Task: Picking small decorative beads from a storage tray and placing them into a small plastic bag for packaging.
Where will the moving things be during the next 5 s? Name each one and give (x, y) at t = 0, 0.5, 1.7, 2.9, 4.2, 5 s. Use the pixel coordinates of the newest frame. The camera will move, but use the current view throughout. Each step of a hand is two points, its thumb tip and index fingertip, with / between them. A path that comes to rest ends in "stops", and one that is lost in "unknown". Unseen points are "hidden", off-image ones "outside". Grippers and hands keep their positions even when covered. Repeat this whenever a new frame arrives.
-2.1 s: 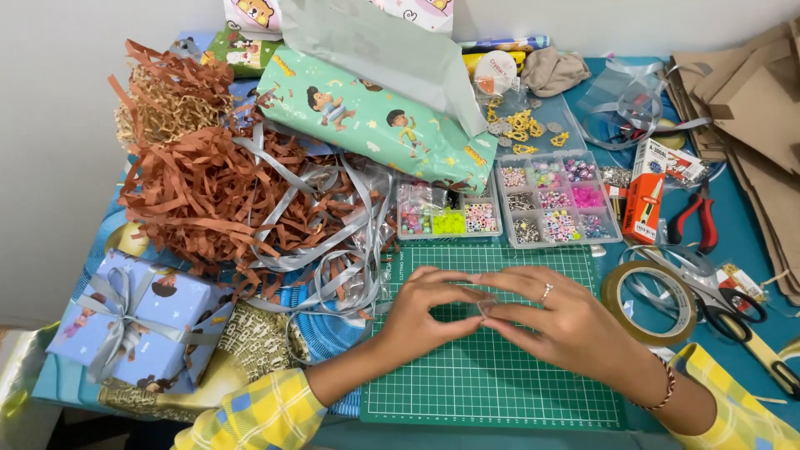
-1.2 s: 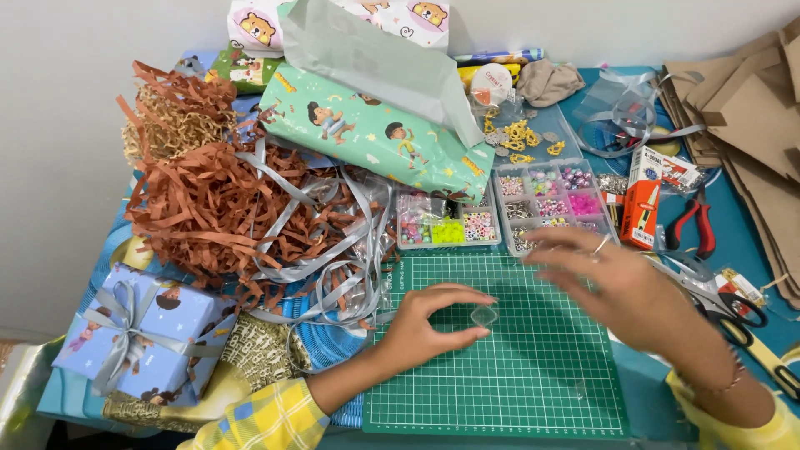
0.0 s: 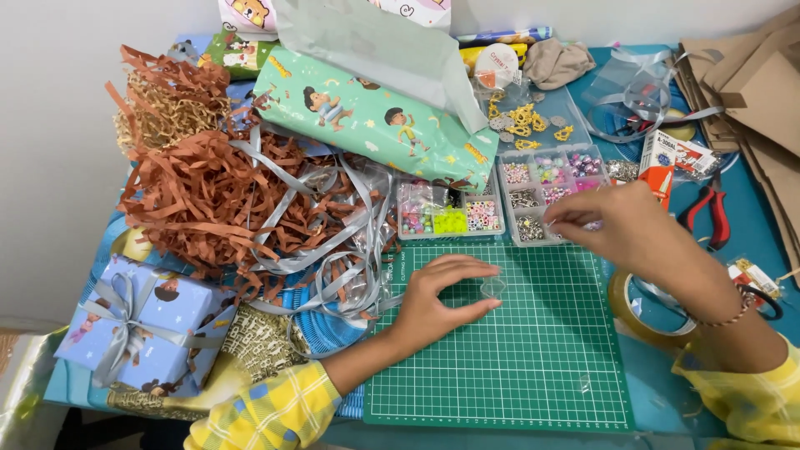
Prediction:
small clear plastic bag: (492, 288) (492, 289) (483, 277) (507, 376) (487, 296) (488, 296)
white cube bead with red mark: (546, 224) (490, 278) (533, 355) hidden hidden hidden
left hand: (498, 305)/(498, 271) (498, 308)/(495, 269) (492, 292)/(489, 259) (508, 394)/(522, 363) (495, 312)/(492, 280) (496, 312)/(495, 279)
right hand: (555, 233)/(543, 219) (516, 289)/(489, 279) (531, 319)/(524, 304) (460, 270)/(444, 259) (571, 230)/(565, 222) (564, 222)/(555, 217)

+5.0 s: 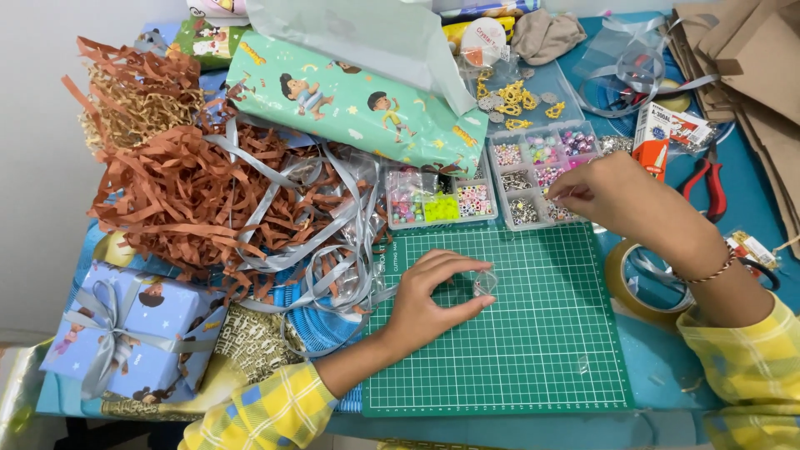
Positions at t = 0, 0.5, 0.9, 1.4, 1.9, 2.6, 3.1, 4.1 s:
small clear plastic bag: (484, 284) (486, 282) (486, 282) (497, 267) (506, 264) stops
pinch of small letter beads: hidden hidden hidden hidden (553, 209) (543, 213) (512, 249) hidden
left hand: (493, 300)/(490, 266) (493, 301)/(492, 267) (493, 299)/(491, 265) (509, 285)/(506, 248) (515, 281)/(513, 245) stops
right hand: (560, 203)/(550, 198) (549, 213)/(572, 225) (554, 212)/(549, 209) (559, 211)/(555, 198) (552, 217)/(548, 206) (549, 220)/(539, 209) (519, 259)/(504, 245) (570, 208)/(557, 199)

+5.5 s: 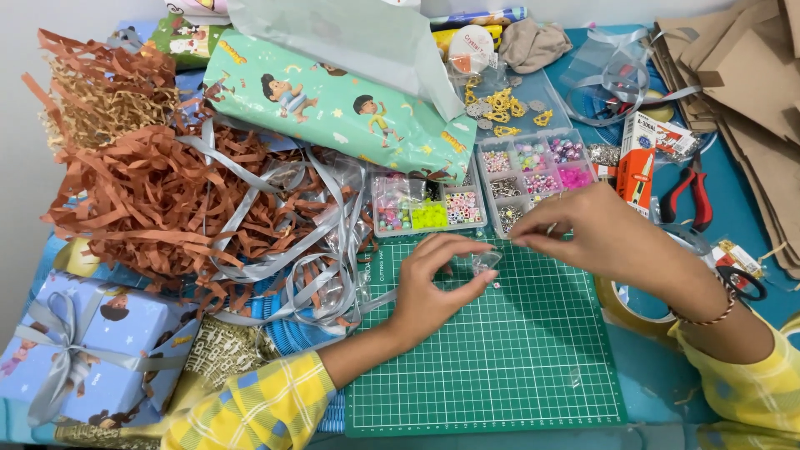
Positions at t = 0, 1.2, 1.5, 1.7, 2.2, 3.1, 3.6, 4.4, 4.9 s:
small clear plastic bag: (485, 262) (467, 250) (467, 250) (468, 252) (476, 255) (483, 258) stops
small white cube bead: (496, 285) hidden hidden (480, 232) (481, 248) hidden hidden hidden hidden
pinch of small letter beads: hidden hidden hidden hidden hidden (542, 208) (499, 246) hidden hidden
left hand: (494, 273)/(491, 250) (474, 259)/(473, 238) (477, 260)/(470, 233) (481, 261)/(472, 233) (486, 268)/(480, 237) (490, 272)/(488, 241) stops
right hand: (521, 250)/(506, 237) (498, 218)/(497, 214) (485, 233)/(488, 235) (484, 236)/(485, 236) (489, 260)/(481, 240) (549, 210)/(547, 218) (513, 256)/(501, 245) (556, 217)/(550, 214) (552, 220)/(548, 208)

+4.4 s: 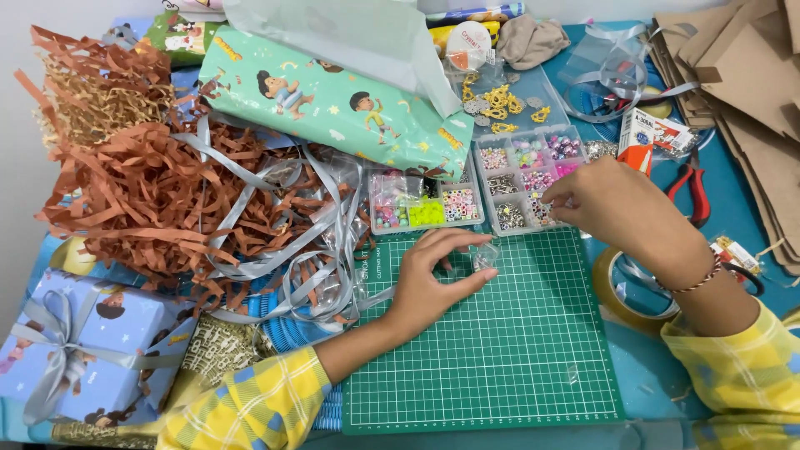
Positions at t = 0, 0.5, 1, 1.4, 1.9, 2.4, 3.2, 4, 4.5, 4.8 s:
small clear plastic bag: (484, 256) (484, 257) (486, 258) (484, 259) (472, 242) (480, 251) (484, 263) (479, 267) (488, 263) (481, 261)
pinch of small letter beads: hidden (543, 204) (511, 227) (488, 254) hidden hidden hidden hidden hidden hidden
small white cube bead: hidden hidden (516, 255) (516, 255) (491, 303) (496, 248) hidden hidden hidden hidden
left hand: (492, 272)/(490, 240) (491, 271)/(490, 241) (494, 272)/(492, 239) (492, 271)/(489, 240) (479, 253)/(479, 229) (488, 265)/(486, 232) (493, 278)/(496, 257) (486, 275)/(488, 262) (496, 288)/(498, 256) (492, 275)/(494, 256)
right hand: (554, 213)/(548, 210) (551, 216)/(546, 205) (519, 241)/(510, 226) (503, 264)/(482, 247) (498, 308)/(495, 306) (510, 261)/(499, 243) (503, 262)/(493, 252) (500, 278)/(489, 267) (506, 264)/(493, 249) (502, 271)/(491, 257)

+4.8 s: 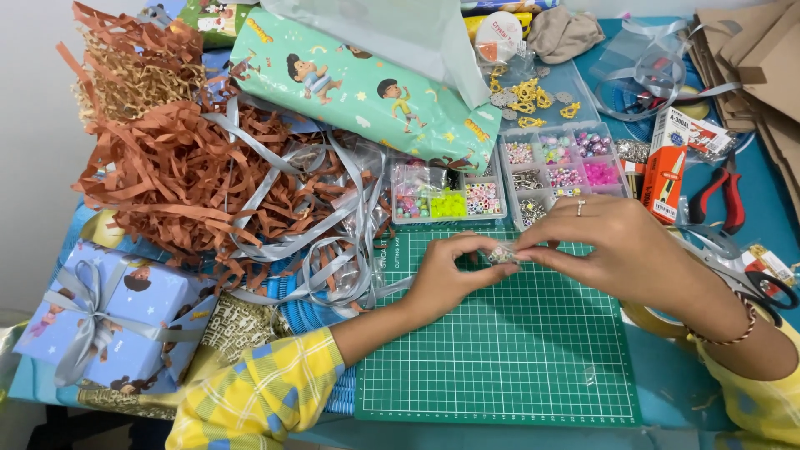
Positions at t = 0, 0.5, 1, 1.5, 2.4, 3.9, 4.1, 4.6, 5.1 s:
small clear plastic bag: (504, 255) (508, 261) (505, 262) (506, 265) (509, 274) (502, 257) (407, 307) (302, 340) (308, 335)
left hand: (513, 270)/(516, 250) (518, 282)/(519, 256) (513, 272)/(518, 264) (515, 280)/(520, 263) (510, 267)/(512, 259) (491, 252)/(497, 237) (405, 276)/(413, 267) (307, 316)/(304, 295) (351, 283)/(340, 251)
right hand: (525, 265)/(515, 250) (524, 268)/(514, 252) (522, 274)/(509, 260) (526, 272)/(512, 257) (528, 267)/(516, 260) (522, 224)/(506, 227) (522, 235)/(506, 232) (522, 246)/(504, 241) (521, 256)/(505, 249)

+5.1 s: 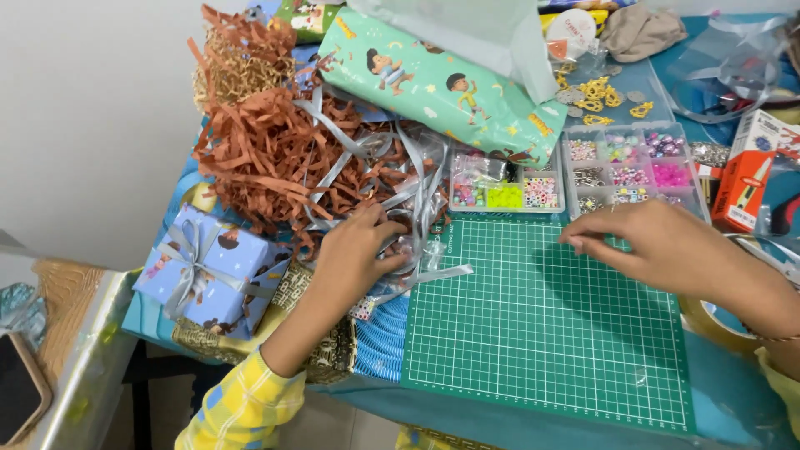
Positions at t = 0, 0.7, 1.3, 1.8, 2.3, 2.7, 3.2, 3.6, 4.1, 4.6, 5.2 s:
small clear plastic bag: hidden (344, 195) (591, 237) (554, 242) (558, 250) (556, 263) (559, 266) (549, 264) (550, 259) (560, 250) (558, 243)
left hand: (407, 260)/(400, 230) (304, 197)/(313, 192) (578, 240)/(580, 223) (568, 267)/(568, 208) (565, 276)/(572, 234) (562, 287)/(568, 243) (562, 286)/(573, 254) (560, 285)/(574, 244) (558, 272)/(570, 250) (564, 274)/(575, 234) (566, 266)/(574, 228)
right hand: (577, 246)/(560, 240) (587, 245)/(570, 239) (614, 246)/(607, 257) (571, 249)/(574, 264) (594, 241)/(574, 238) (574, 272)/(559, 263) (572, 281)/(588, 279) (585, 278)/(558, 266) (589, 289)/(553, 268) (677, 148)/(660, 130) (673, 127)/(669, 123)

